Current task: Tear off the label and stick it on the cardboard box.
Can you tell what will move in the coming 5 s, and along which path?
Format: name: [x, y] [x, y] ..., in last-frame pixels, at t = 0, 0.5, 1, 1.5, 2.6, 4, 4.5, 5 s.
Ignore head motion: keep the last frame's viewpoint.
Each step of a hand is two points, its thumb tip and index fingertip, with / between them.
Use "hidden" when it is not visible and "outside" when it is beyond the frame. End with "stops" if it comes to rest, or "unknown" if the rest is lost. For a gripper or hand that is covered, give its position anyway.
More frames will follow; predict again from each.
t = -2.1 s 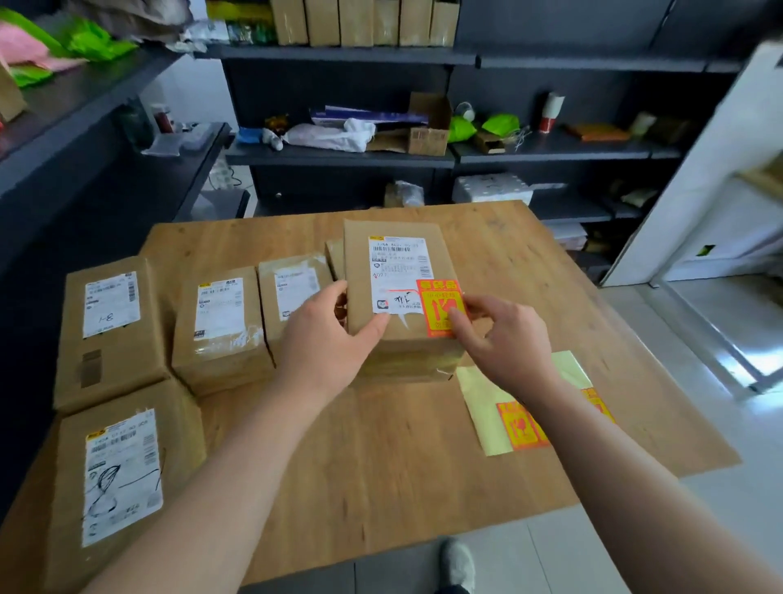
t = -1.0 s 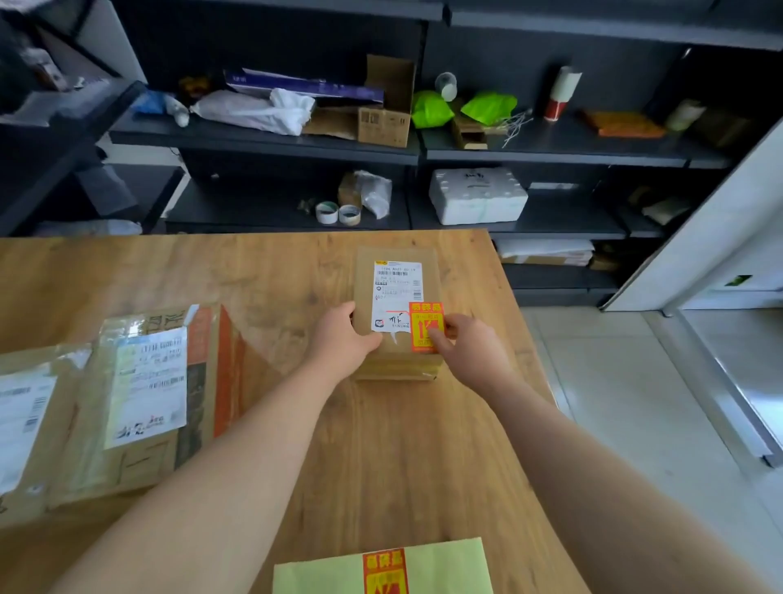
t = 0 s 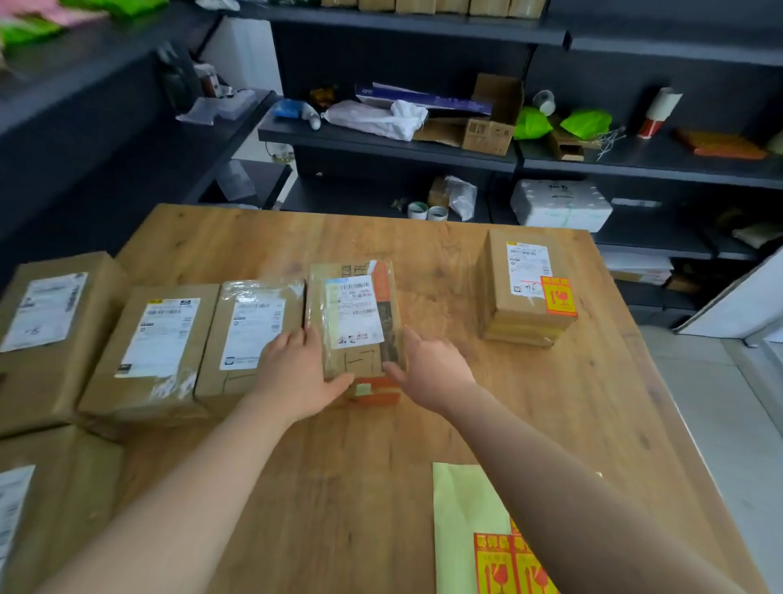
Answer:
cardboard box with orange stripe: [355, 325] [361, 399] [347, 450] stops
yellow sticker backing sheet: [489, 533] [489, 533] [489, 533] [489, 533] [517, 530] [562, 566] [566, 566] [499, 553]
red and yellow fragile sticker: [522, 495] [522, 495] [522, 495] [522, 495] [521, 498] [536, 504] [543, 507] [582, 506]
left hand: [357, 370]/[312, 320] [345, 472]/[316, 400] [325, 539]/[289, 451] [448, 561]/[443, 503] [495, 531]/[476, 477] [532, 513]/[537, 504] [540, 524]/[544, 523] [477, 510]/[460, 466]
right hand: [385, 358]/[402, 337] [379, 463]/[402, 431] [362, 530]/[395, 477] [501, 546]/[510, 498] [523, 522]/[525, 494] [537, 512]/[535, 502] [543, 513]/[544, 522] [603, 505]/[601, 520]

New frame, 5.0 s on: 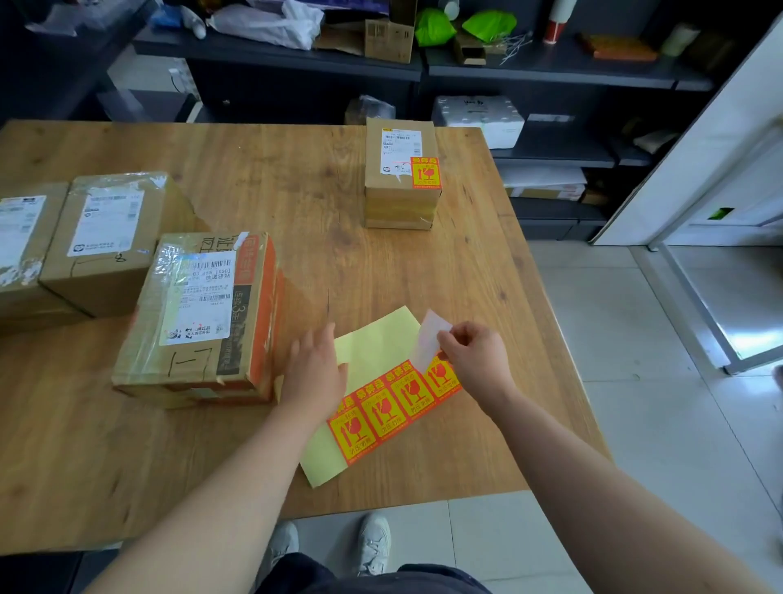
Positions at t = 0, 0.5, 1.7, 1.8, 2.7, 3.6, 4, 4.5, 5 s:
red and yellow fragile sticker: [429, 339] [399, 333] [262, 308] [242, 310] [228, 332] [230, 333] [229, 333] [227, 335] [221, 336]
left hand: [345, 360]/[331, 327] [393, 354]/[390, 359] [237, 317]/[232, 335] [216, 317]/[210, 336] [213, 325]/[187, 353] [219, 329]/[191, 354] [219, 330]/[192, 354] [218, 333]/[193, 342] [203, 346]/[216, 305]
right hand: [445, 334]/[443, 346] [407, 337]/[413, 349] [284, 315]/[289, 333] [265, 316]/[273, 335] [251, 331]/[255, 348] [250, 336]/[268, 353] [249, 333]/[264, 352] [232, 332]/[269, 336] [233, 342]/[242, 304]

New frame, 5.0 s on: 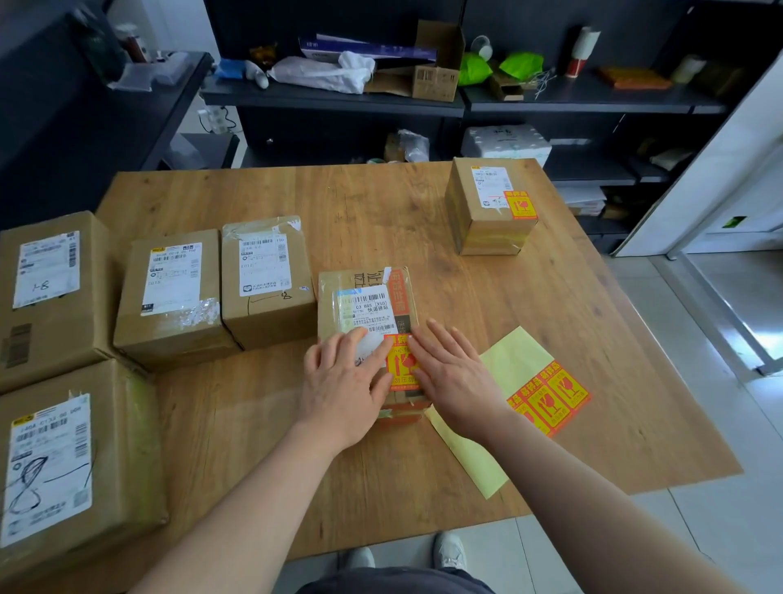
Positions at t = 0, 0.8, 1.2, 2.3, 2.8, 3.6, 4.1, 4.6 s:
cardboard box with orange stripe: [368, 336] [368, 336] [368, 336] [420, 226] [412, 193] [409, 200] stops
brown box with clear tape: [268, 279] [268, 279] [268, 279] [268, 279] [268, 279] [268, 279] [268, 279] [300, 295]
red and yellow fragile sticker: [403, 361] [401, 360] [391, 359] [451, 232] [438, 192] stops
left hand: [389, 371]/[387, 333] [372, 374]/[347, 326] [375, 376]/[346, 329] [396, 247]/[381, 230] [396, 207]/[382, 190] [379, 230]/[360, 212] [264, 308]/[225, 275] [277, 333]/[266, 309]
right hand: [414, 366]/[408, 331] [403, 406]/[399, 355] [388, 380]/[392, 333] [464, 243]/[455, 248] [446, 200]/[442, 210] [426, 210]/[427, 212] [316, 285]/[322, 283] [335, 324]/[347, 336]

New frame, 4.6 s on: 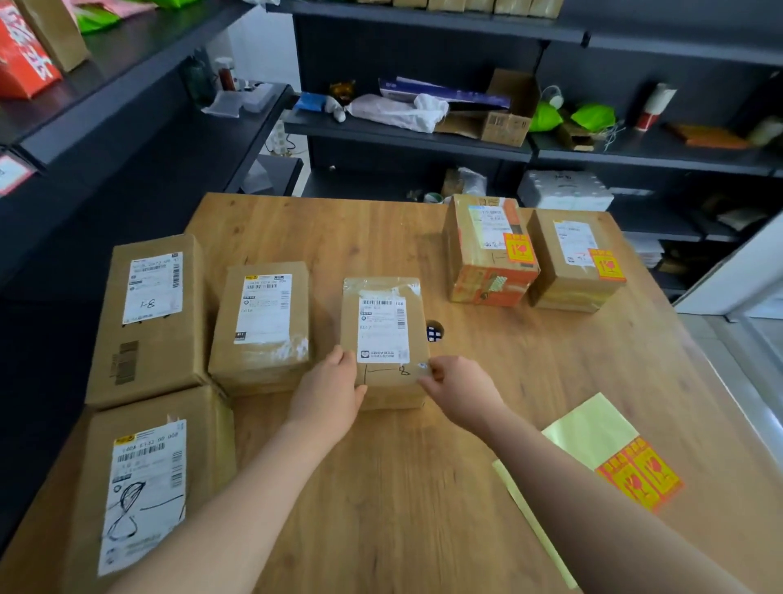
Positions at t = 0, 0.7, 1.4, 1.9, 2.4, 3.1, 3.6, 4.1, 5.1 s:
brown box with clear tape: [384, 338] [404, 400] stops
yellow sticker backing sheet: [587, 478] [587, 478] [587, 478] [571, 478] [586, 483] [595, 479] [591, 474] [570, 456] [598, 459]
red and yellow fragile sticker: [591, 526] [591, 526] [591, 526] [591, 526] [592, 532] [609, 528] [605, 514] [649, 500] [530, 443]
left hand: [366, 378]/[354, 350] [384, 454]/[371, 415] [554, 477]/[542, 451] [560, 523]/[521, 460] [554, 506]/[554, 524] [569, 504]/[560, 496] [543, 498]/[546, 508] [528, 482]/[527, 482] [512, 450]/[517, 458]
right hand: [423, 375]/[435, 389] [443, 448]/[454, 450] [595, 486]/[587, 449] [596, 523]/[580, 466] [594, 521]/[580, 483] [585, 500]/[583, 506] [614, 500]/[629, 513] [658, 478]/[665, 490] [537, 444]/[545, 463]

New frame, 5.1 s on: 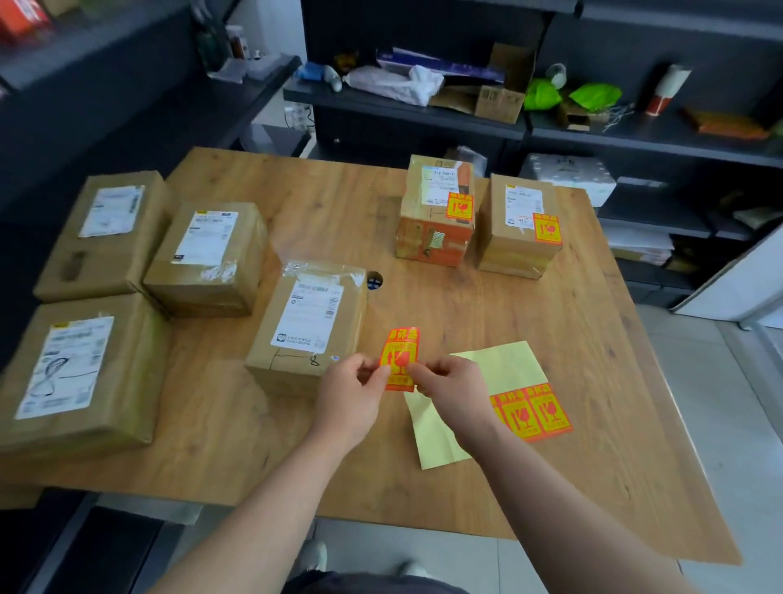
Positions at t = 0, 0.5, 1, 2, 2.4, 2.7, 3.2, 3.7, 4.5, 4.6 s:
brown box with clear tape: [310, 326] [310, 326] [310, 326] [310, 326] [310, 326] [310, 326] [310, 326] [310, 326] [329, 245] [337, 219]
red and yellow fragile sticker: [399, 359] [334, 328] [335, 345] [337, 348] [337, 349] [339, 348] [339, 348] [337, 350] [355, 265] [360, 238]
left hand: [386, 365]/[386, 371] [316, 334]/[305, 321] [319, 346]/[300, 331] [323, 351]/[302, 333] [322, 350]/[300, 333] [318, 350]/[327, 328] [318, 349]/[328, 311] [305, 352]/[316, 315] [297, 271]/[288, 265] [305, 243]/[292, 240]
right hand: [409, 363]/[414, 380] [341, 336]/[355, 330] [343, 351]/[355, 349] [346, 349]/[355, 349] [348, 351]/[356, 349] [343, 349]/[348, 334] [340, 349]/[354, 315] [335, 362]/[344, 328] [352, 272]/[357, 275] [360, 244]/[364, 251]

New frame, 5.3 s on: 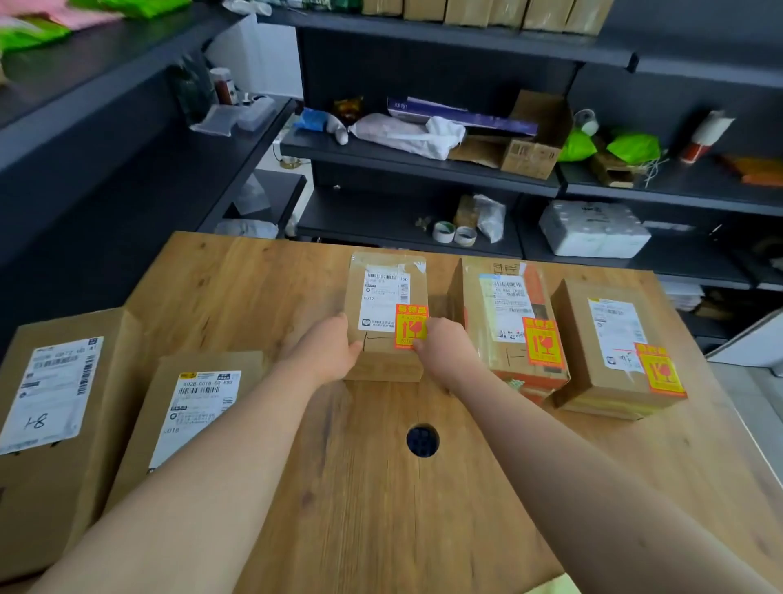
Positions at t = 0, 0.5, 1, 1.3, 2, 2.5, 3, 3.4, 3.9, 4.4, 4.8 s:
brown box with yellow-cornered shipping label: [190, 423] [190, 423] [190, 423] [215, 435] [310, 507] outside outside stops
yellow sticker backing sheet: [557, 587] [557, 587] [557, 587] [557, 587] [557, 587] [557, 587] [557, 587] outside outside outside outside
left hand: [360, 340]/[352, 322] [360, 347]/[347, 338] [220, 524]/[198, 484] [182, 532]/[133, 460] outside/[240, 537] outside outside outside outside outside outside
right hand: [420, 337]/[423, 341] [426, 350]/[424, 339] [289, 492]/[306, 451] [215, 503]/[246, 470] outside/[341, 581] outside outside outside outside outside outside

